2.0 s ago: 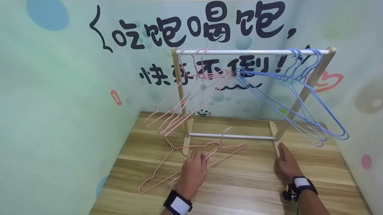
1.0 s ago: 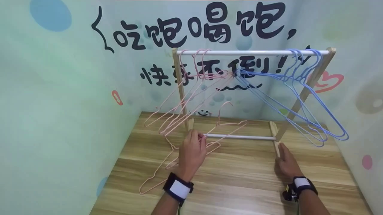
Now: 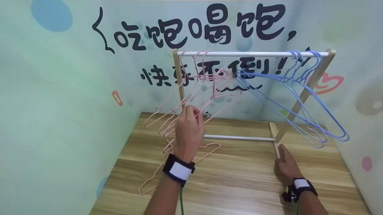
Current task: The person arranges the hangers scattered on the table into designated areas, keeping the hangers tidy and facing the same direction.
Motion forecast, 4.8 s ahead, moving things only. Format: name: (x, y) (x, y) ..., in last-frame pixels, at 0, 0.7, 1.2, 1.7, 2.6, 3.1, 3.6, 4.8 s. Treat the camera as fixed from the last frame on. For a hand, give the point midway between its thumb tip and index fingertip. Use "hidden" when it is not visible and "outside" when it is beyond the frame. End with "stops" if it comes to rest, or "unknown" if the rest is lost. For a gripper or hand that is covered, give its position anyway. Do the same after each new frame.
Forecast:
pink wire hanger: (207, 109) (204, 94) (205, 91) (206, 93) (205, 96) (207, 96) stops
left hand: (199, 108) (197, 90) (198, 87) (201, 87) (201, 90) (205, 90) (220, 103) (179, 142)

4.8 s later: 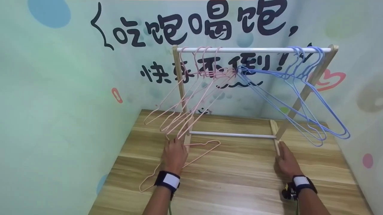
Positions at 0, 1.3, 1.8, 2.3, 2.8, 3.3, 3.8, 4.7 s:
pink wire hanger: (177, 161) (176, 161) (179, 161) (182, 161) (191, 160) (199, 155) (207, 142) (215, 117)
left hand: (180, 138) (167, 149) (169, 149) (174, 148) (185, 150) (196, 148) (206, 132) (214, 109)

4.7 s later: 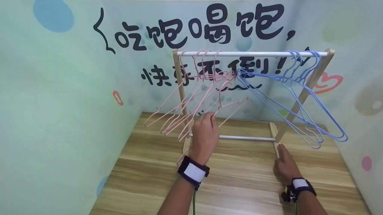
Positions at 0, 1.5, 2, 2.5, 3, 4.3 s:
pink wire hanger: (214, 119) (211, 94) stops
left hand: (213, 111) (209, 84) (211, 84) (212, 87) (210, 87) (200, 94)

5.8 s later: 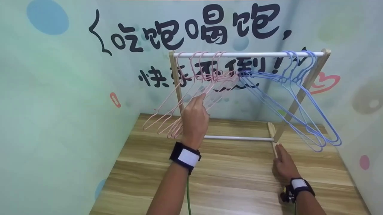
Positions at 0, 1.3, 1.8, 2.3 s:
left hand: (202, 94) (202, 94) (204, 95) (210, 100)

